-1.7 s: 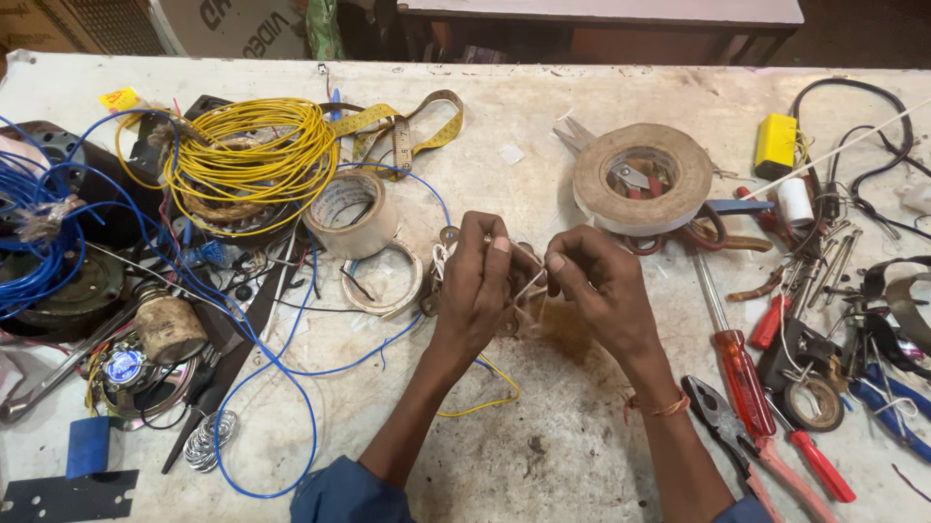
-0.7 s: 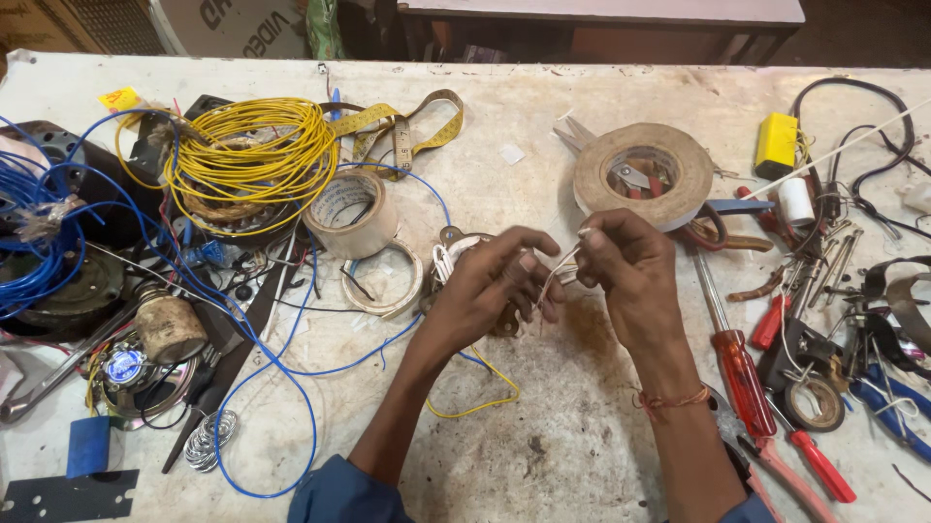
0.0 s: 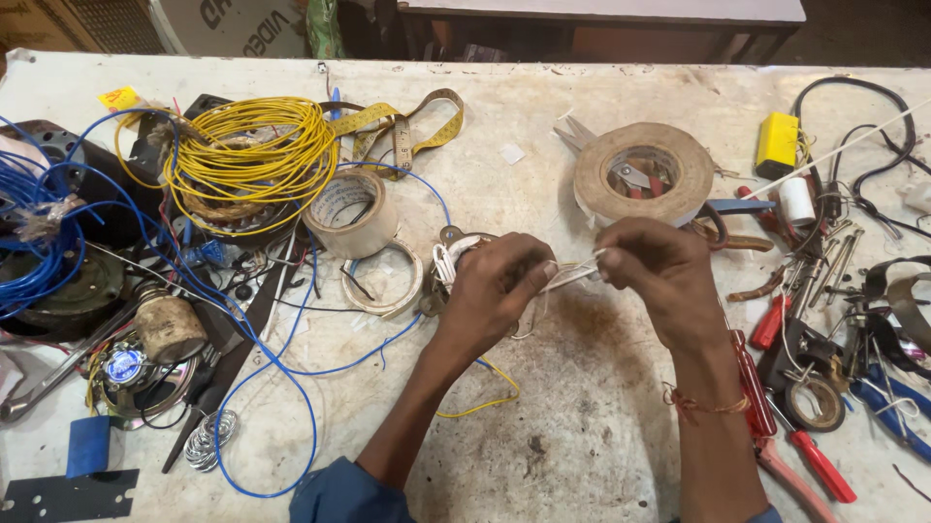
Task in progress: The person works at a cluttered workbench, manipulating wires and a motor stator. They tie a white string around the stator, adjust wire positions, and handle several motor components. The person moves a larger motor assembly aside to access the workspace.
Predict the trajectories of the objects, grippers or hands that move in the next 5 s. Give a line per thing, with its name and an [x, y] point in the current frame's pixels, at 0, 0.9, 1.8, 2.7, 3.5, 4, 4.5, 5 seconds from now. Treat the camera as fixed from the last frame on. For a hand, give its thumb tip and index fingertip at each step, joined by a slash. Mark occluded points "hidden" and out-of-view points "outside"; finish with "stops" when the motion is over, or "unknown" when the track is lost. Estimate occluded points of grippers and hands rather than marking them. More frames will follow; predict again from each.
white string with wire needle: [570, 273] [568, 278] [528, 274] [541, 286] [555, 285] [540, 285] [540, 288] [569, 266]
left hand: [549, 268]/[545, 264] [543, 250]/[528, 275] [524, 248]/[537, 267] [539, 274]/[531, 268] [542, 281]/[547, 266] [532, 264]/[530, 263] stops
right hand: [605, 257]/[602, 249] [562, 349]/[565, 348] [535, 269]/[533, 262] [558, 255]/[554, 258] [563, 253]/[556, 247] [541, 279]/[550, 263] [545, 276]/[553, 261] [622, 240]/[616, 248]

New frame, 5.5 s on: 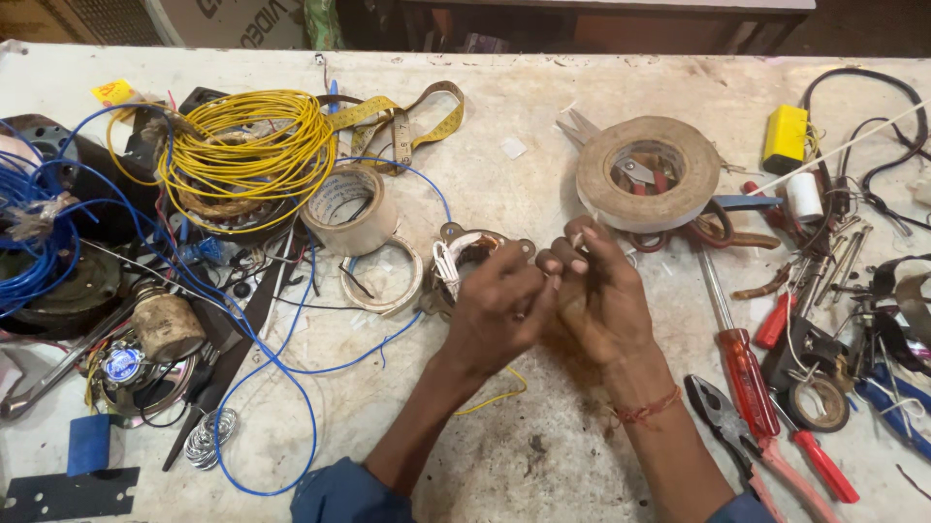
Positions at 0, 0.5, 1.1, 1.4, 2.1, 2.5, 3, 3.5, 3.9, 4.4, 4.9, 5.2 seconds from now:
white string with wire needle: [554, 276] [563, 262] [552, 258] [556, 260] [571, 300] [619, 260] [502, 247] [545, 298] [507, 299] [524, 301] [569, 288] [563, 290]
left hand: [552, 283]/[536, 294] [567, 278]/[547, 290] [532, 248]/[544, 256] [547, 269]/[545, 260] [586, 322]/[580, 238] [507, 260]/[507, 271] [173, 207]/[210, 260] [366, 243]/[366, 223] [476, 306]/[490, 284] [476, 309]/[482, 288] [487, 307]/[501, 281] [475, 300]/[501, 277]
right hand: [591, 227]/[589, 237] [592, 214]/[585, 224] [530, 290]/[535, 280] [556, 259]/[545, 237] [632, 237]/[603, 244] [739, 204]/[723, 205] [763, 202]/[743, 206] [622, 220]/[608, 225] [529, 268]/[522, 250] [542, 257]/[543, 246] [608, 226]/[597, 216] [580, 241]/[574, 232]

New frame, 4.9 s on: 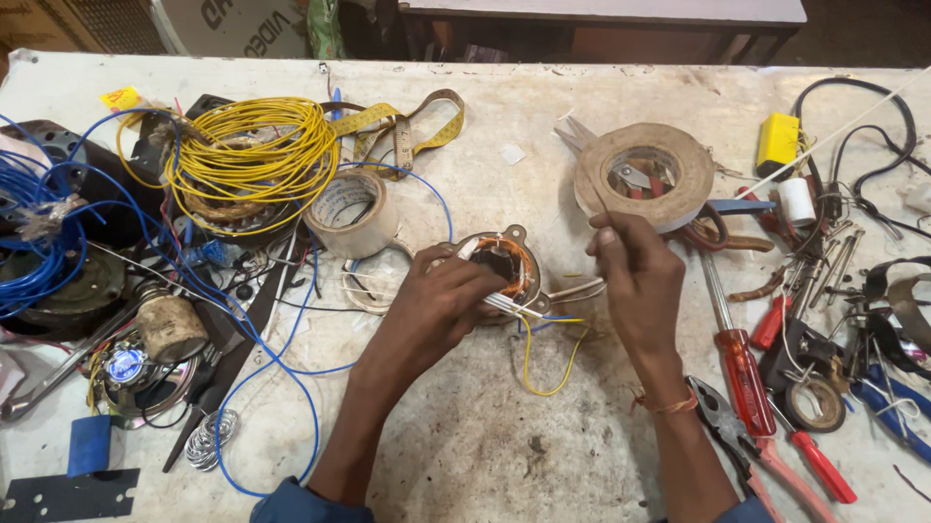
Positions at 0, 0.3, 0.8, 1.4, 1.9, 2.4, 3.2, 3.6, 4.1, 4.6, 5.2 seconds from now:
white string with wire needle: [567, 293] [562, 296] [487, 304] stops
coil of yellow wire: [255, 160] [255, 160] [255, 160] [246, 148] [182, 62] [174, 88] [159, 138] [167, 149] stops
large dark stator with tan windings: [247, 203] [247, 203] [247, 203] [247, 203] [247, 203] [247, 203] [247, 203] [243, 193] [237, 181] [319, 219] [515, 477]
loose blue wire: [278, 363] [278, 363] [278, 363] [278, 363] [286, 293] [258, 270] [282, 299] [289, 306] stops
left hand: [486, 312]/[500, 287] [474, 305]/[500, 283] [359, 206]/[335, 159] [316, 170]/[283, 136] outside [130, 19]/[100, 7] [242, 138]/[205, 75] [282, 173]/[259, 156] [230, 121]/[232, 157] [285, 195]/[283, 229] outside
right hand: [605, 232]/[595, 222] [578, 247]/[573, 238] [563, 267]/[570, 243] [559, 267]/[565, 246] [561, 268]/[563, 249] [557, 270]/[560, 253] [556, 273]/[561, 250] [557, 276]/[560, 251] [558, 281]/[558, 252] stops

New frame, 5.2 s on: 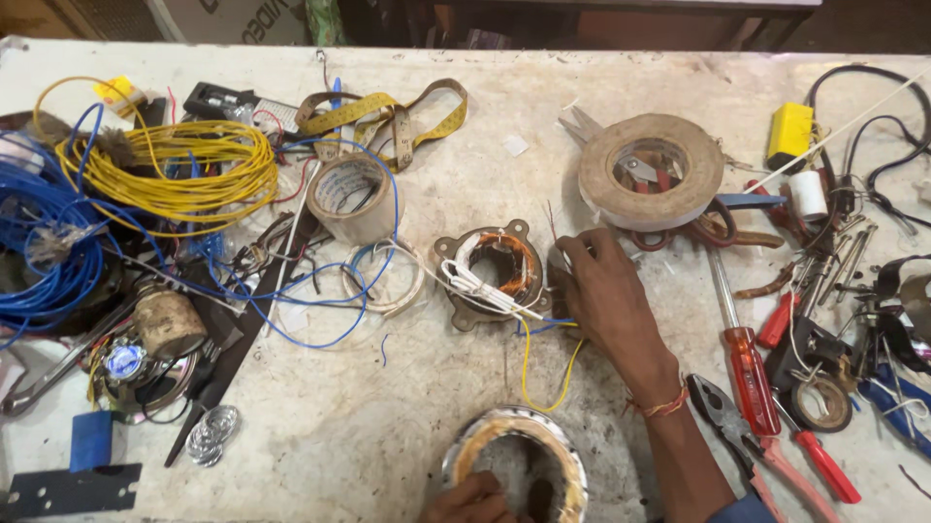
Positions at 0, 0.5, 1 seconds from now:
left hand: [500, 520]/outside [508, 522]/outside [513, 508]/[511, 506]

